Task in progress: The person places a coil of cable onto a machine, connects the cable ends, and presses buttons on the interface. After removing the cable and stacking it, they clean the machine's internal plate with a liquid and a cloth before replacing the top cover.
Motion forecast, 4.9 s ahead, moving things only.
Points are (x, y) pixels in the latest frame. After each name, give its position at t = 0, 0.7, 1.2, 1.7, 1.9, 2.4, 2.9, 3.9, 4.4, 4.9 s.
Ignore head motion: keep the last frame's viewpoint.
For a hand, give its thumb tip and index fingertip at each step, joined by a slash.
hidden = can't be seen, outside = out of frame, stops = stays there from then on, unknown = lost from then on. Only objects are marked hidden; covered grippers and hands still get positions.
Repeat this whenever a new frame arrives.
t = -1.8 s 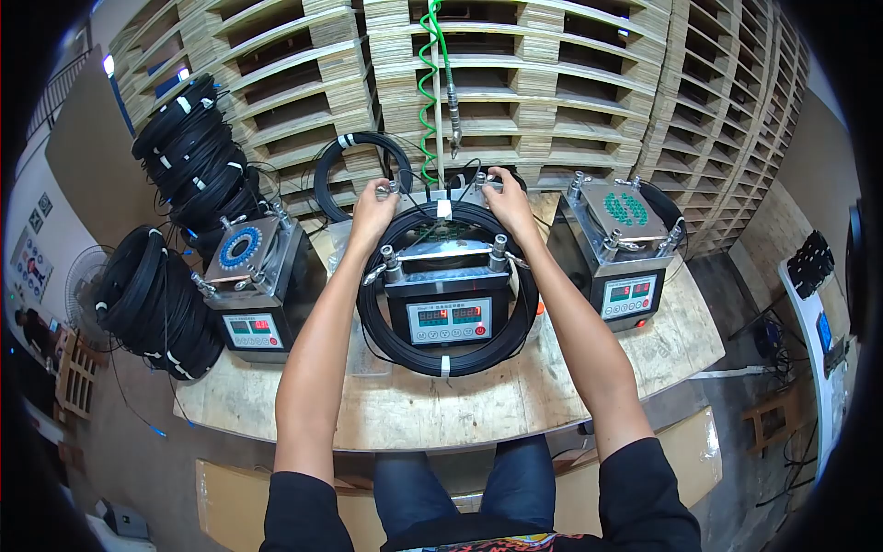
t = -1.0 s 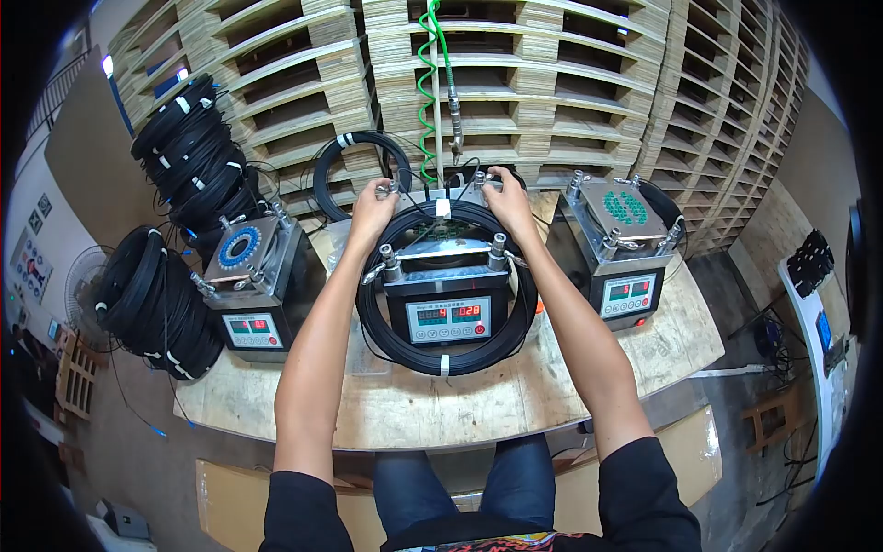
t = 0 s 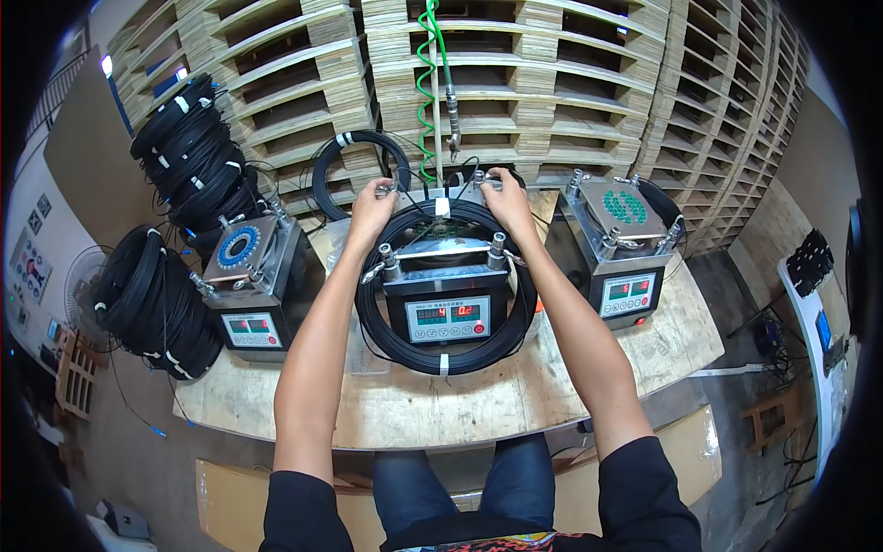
right hand: (481, 184)/(492, 173) (483, 183)/(490, 171) (483, 183)/(488, 171) (482, 183)/(489, 172) (483, 183)/(488, 172) (487, 186)/(488, 173) (481, 166)/(486, 187) (499, 165)/(506, 157) (461, 179)/(450, 179) (472, 193)/(472, 196)

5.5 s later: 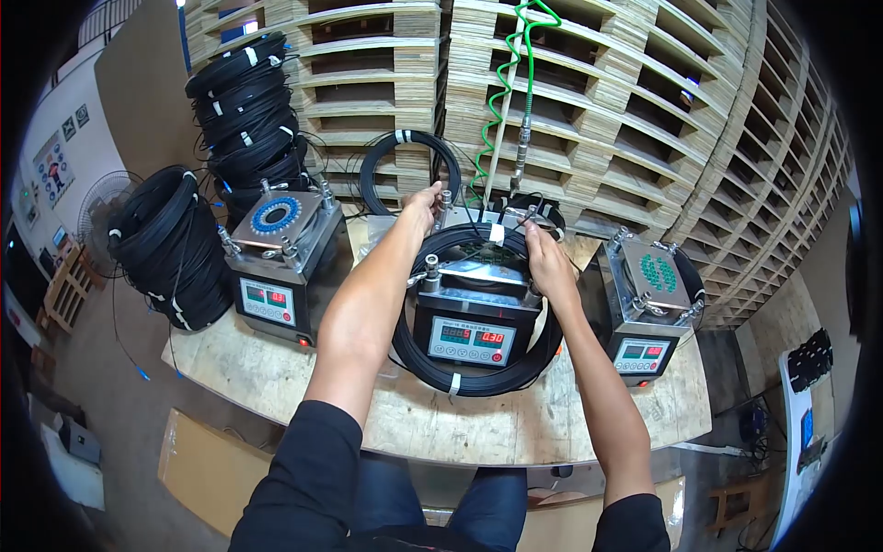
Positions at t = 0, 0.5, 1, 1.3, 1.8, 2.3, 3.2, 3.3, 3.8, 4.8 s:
left hand: (441, 182)/(436, 187) (440, 184)/(440, 188) (448, 175)/(459, 202) (427, 205)/(425, 205) (422, 282)/(414, 265) (451, 268)/(450, 254) (462, 287)/(438, 226) (460, 291)/(439, 227) (444, 281)/(437, 232) (445, 278)/(437, 233)
right hand: (531, 228)/(525, 226) (531, 227)/(526, 222) (534, 227)/(527, 222) (533, 228)/(526, 223) (534, 228)/(528, 223) (544, 228)/(539, 223) (545, 302)/(565, 278) (549, 291)/(574, 272) (532, 272)/(535, 242) (510, 214)/(518, 204)

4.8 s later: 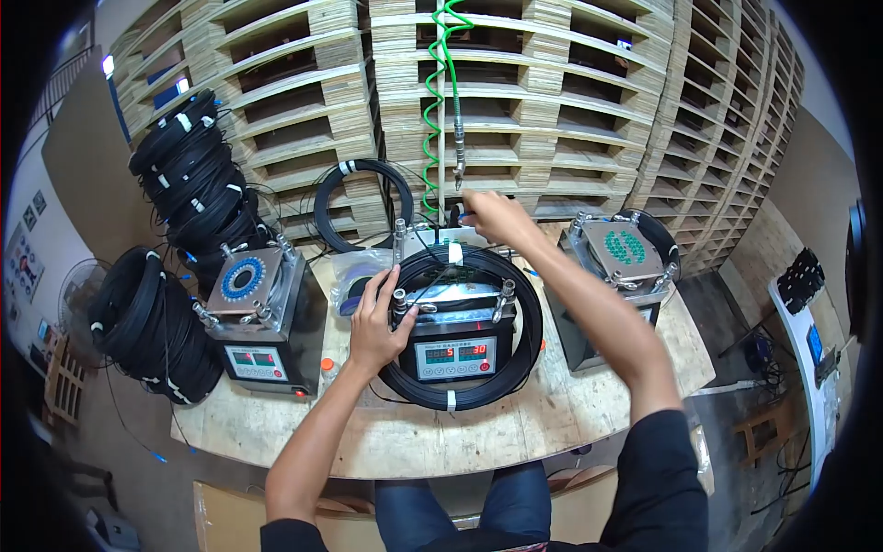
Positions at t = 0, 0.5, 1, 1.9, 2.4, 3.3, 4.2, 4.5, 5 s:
coil of black cable: (457, 327) (457, 327) (457, 327) (454, 329) (456, 312) (464, 469) (463, 461) stops
metal plate with green connector slots: (454, 272) (454, 272) (454, 272) (454, 272) (454, 272) (454, 272) (454, 272) (449, 257) (417, 225)
left hand: (414, 309)/(396, 268) (437, 240)/(436, 225) (438, 240)/(433, 230) (405, 337)/(377, 293) (369, 287)/(362, 283) (398, 438)/(391, 445) (406, 274)/(401, 270) (438, 290)/(416, 256) (399, 256)/(395, 254)
right hand: (464, 229)/(470, 217) (480, 226)/(490, 226) (481, 227)/(491, 225) (522, 306)/(530, 283) (526, 285)/(534, 258) (524, 442)/(530, 434) (496, 253)/(494, 261) (482, 239)/(485, 247) (429, 193)/(431, 207)

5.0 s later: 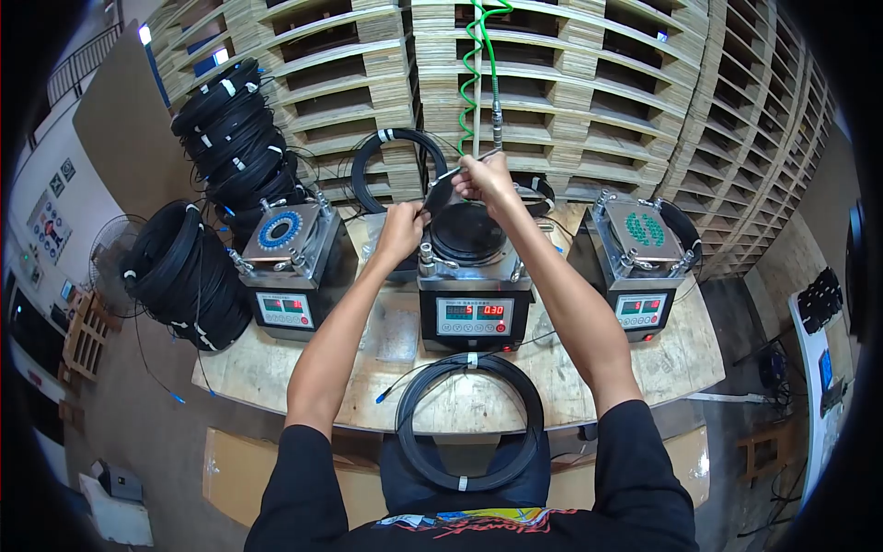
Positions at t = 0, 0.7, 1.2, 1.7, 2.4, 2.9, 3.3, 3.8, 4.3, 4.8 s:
metal plate with green connector slots: (447, 186) (433, 172) (431, 169) (427, 171) (429, 175) (427, 174) (424, 173) (431, 175) stops
metal spray gun on green hose: (497, 127) (497, 127) (497, 127) (498, 131) (536, 191) (508, 187) (512, 176) (520, 173) (555, 197) (552, 189)
left hand: (429, 215)/(425, 213) (425, 202)/(392, 186) (422, 220)/(414, 184) (422, 222)/(418, 186) (422, 223)/(421, 194) (421, 223)/(417, 195) (419, 224)/(421, 198) (429, 209)/(424, 185) (471, 252)/(482, 221) (468, 257)/(482, 242)
right hand: (460, 158)/(461, 172) (489, 203)/(487, 203) (503, 132)/(507, 119) (482, 136)/(490, 134) (514, 187)/(509, 162) (490, 188)/(490, 166) (499, 161)/(504, 144) (502, 171)/(502, 149) (535, 198)/(534, 177) (535, 189)/(532, 173)

